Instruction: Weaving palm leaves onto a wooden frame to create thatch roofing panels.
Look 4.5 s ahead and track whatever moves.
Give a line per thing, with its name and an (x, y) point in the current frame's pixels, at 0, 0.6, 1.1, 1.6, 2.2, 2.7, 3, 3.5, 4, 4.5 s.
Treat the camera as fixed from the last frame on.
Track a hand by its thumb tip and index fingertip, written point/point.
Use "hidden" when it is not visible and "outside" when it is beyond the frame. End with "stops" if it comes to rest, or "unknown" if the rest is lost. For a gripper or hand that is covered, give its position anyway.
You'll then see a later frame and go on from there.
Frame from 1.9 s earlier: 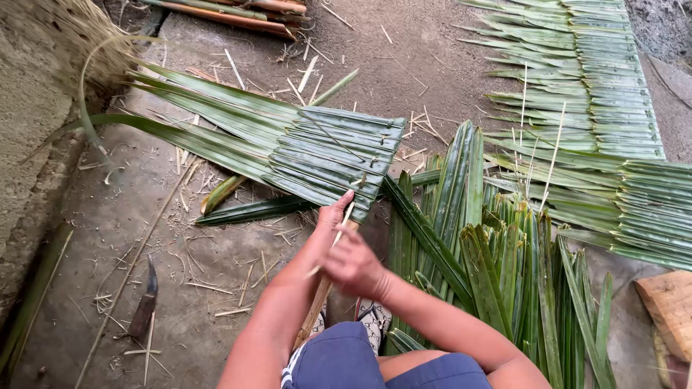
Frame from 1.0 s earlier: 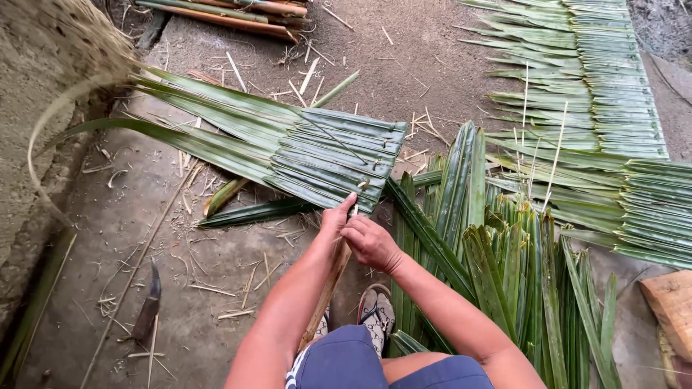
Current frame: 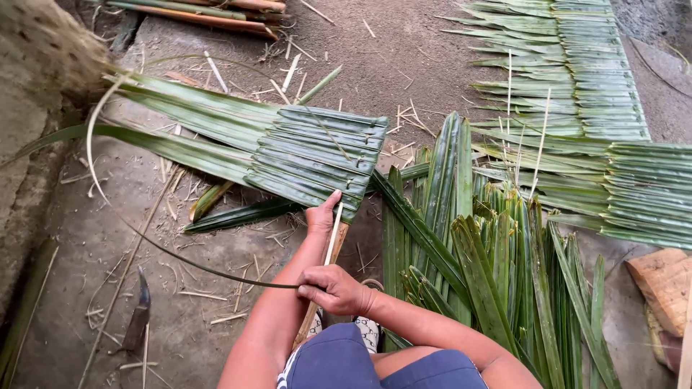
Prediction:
palm thatch panel on wooden stick: (303, 155) (316, 131) (324, 118) (317, 125) stops
long thin binding strip: (103, 197) (104, 146) stops
green palm leaf: (427, 294) (427, 294) (427, 294) (427, 294) (431, 292) (412, 288) (406, 281) (410, 288) (402, 283) (390, 221)
dark green palm leaf: (427, 240) (427, 240) (427, 240) (427, 240) (427, 240) (433, 230) (441, 258) (419, 274) (408, 275) (397, 216)
left hand: (342, 188)/(331, 195) (343, 222)/(346, 225) (349, 226)/(351, 215) (386, 248)/(394, 243) (405, 259)/(393, 262) (392, 252)/(389, 241) (381, 237)/(384, 229) (372, 230)/(374, 231) (361, 231)/(360, 232) (295, 189)/(288, 198)
right hand: (301, 286)/(300, 293) (436, 283)/(440, 273) (468, 280)/(479, 271) (501, 271)/(503, 270) (418, 266)/(418, 261) (444, 241)/(447, 240) (458, 276)/(466, 282) (436, 286)/(448, 302) (422, 297)/(431, 299) (400, 217)/(392, 199)

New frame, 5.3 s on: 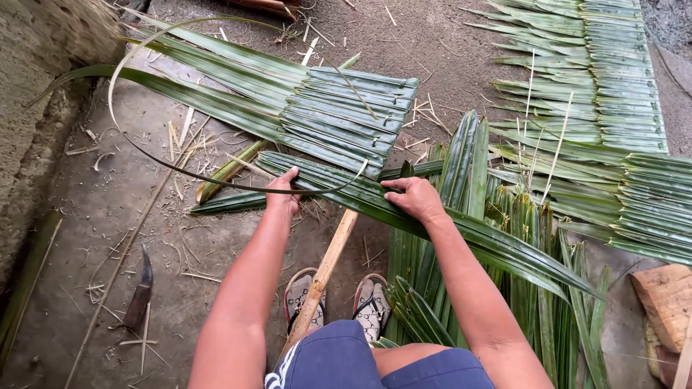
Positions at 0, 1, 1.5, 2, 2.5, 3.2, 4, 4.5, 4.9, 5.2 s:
green palm leaf: (389, 207) (385, 206) (387, 204) (383, 205) (367, 204) (299, 181) (277, 185) (279, 176) (288, 167) (296, 161)
dark green palm leaf: (395, 203) (391, 201) (391, 200) (389, 200) (370, 199) (299, 175) (277, 179) (279, 171) (288, 161) (296, 156)
left hand: (294, 167)/(285, 175) (352, 190)/(347, 195) (352, 189)/(345, 195) (353, 189)/(342, 196) (351, 188)/(343, 195) (298, 163)/(292, 173) (293, 172)/(292, 182) (296, 161)/(294, 173) (335, 164)/(331, 178) (350, 164)/(346, 172)
right hand: (387, 199)/(384, 184) (388, 197)/(384, 183) (388, 197)/(383, 182) (386, 206)/(384, 196) (364, 184)/(365, 188) (363, 184)/(366, 185) (337, 226)/(340, 219) (340, 224)/(342, 218) (381, 178)/(381, 182) (372, 169)/(375, 173)

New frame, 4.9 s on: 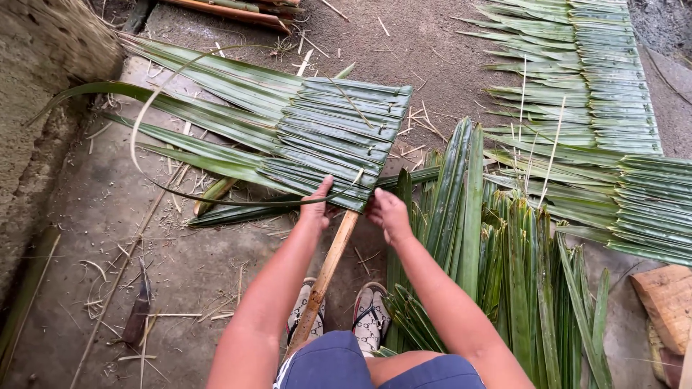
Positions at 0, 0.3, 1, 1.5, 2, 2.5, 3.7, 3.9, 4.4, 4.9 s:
palm thatch panel on wooden stick: (324, 140) (327, 139) (325, 141) (323, 140) (323, 139) (325, 139) (325, 136) (324, 136) (328, 121) (329, 124)
long thin binding strip: (134, 151) (134, 151) (134, 151) (90, 116) (149, 110) (262, 285) (60, 214) (60, 204) (92, 229) (26, 258)
left hand: (333, 175)/(329, 189) (347, 175)/(344, 183) (349, 176)/(345, 184) (348, 176)/(345, 183) (350, 174)/(347, 183) (351, 178)/(345, 189) (346, 177)/(344, 184) (346, 177)/(342, 184) (343, 166)/(338, 174) (339, 168)/(339, 174)
right hand: (378, 188)/(378, 191) (368, 180)/(372, 183) (392, 138)/(391, 135) (369, 123)/(372, 124) (383, 103)/(380, 106) (372, 177)/(368, 173) (354, 174)/(358, 172) (354, 179)/(359, 175) (371, 183)/(372, 171) (371, 216)/(369, 197)

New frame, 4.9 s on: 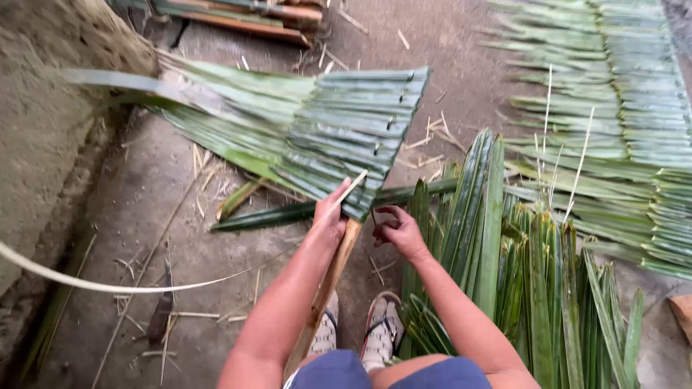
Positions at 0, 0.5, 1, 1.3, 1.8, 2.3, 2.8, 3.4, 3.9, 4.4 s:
palm thatch panel on wooden stick: (337, 138) (333, 137) (333, 139) (332, 141) (331, 149) (323, 155) (318, 163) (327, 154) (331, 154) (334, 143)
long thin binding strip: (54, 276) (39, 358) (162, 384) (51, 366) (49, 368) (123, 350) (461, 231) (327, 166) (369, 163) (286, 147)
left hand: (349, 181)/(349, 187) (347, 181)/(345, 188) (348, 181)/(347, 190) (346, 182)/(346, 192) (350, 186)/(348, 194) (351, 195)/(345, 203) (347, 198)/(341, 214) (354, 190)/(351, 205) (359, 200)/(357, 206) (364, 187)/(362, 195)
right hand: (381, 228)/(379, 209) (371, 209)/(365, 209) (358, 211)/(358, 208) (363, 208)/(359, 208) (370, 206)/(374, 197) (355, 207)/(355, 207) (596, 263)/(557, 227) (384, 154)/(385, 148) (370, 154)/(373, 159) (384, 167)/(382, 162)

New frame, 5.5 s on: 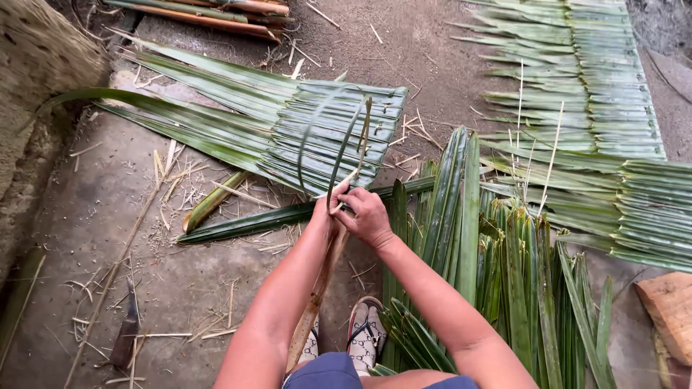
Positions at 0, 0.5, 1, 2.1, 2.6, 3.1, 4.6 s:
long thin binding strip: (308, 135) (301, 172) (321, 142) (237, 109) (226, 103) (124, 154) (146, 173)
right hand: (331, 211)/(338, 196) (308, 263)/(307, 260) (341, 198)/(344, 196) (306, 264)/(309, 263) (342, 207)/(346, 202) (324, 245)/(328, 227) (314, 274)/(318, 275)

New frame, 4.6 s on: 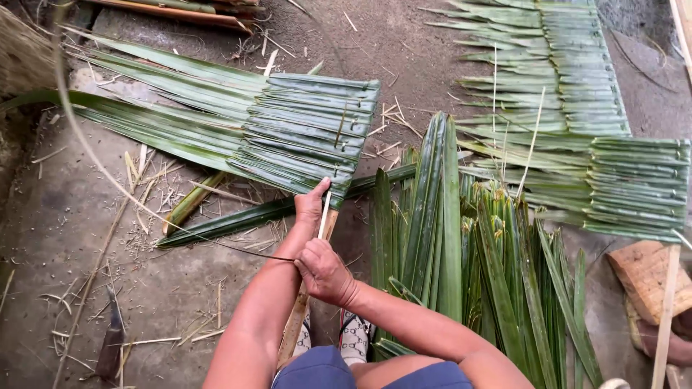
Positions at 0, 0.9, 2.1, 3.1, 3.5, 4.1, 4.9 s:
long thin binding strip: (92, 157) (20, 184) stops
pair of green palm leaves: (409, 297) (454, 317) (423, 302) (397, 289) (392, 261) (352, 231) (350, 229)
left hand: (330, 178)/(322, 184) (348, 274)/(355, 267) (380, 250)/(374, 251) (354, 237)/(348, 240) (280, 216)/(276, 224) (251, 192)/(245, 198) (241, 186)/(236, 195)
right hand: (294, 262)/(298, 262) (433, 309)/(453, 286) (412, 258)/(415, 255) (384, 266)/(383, 247) (395, 250)/(386, 233) (346, 220)/(341, 209) (341, 217)/(335, 207)

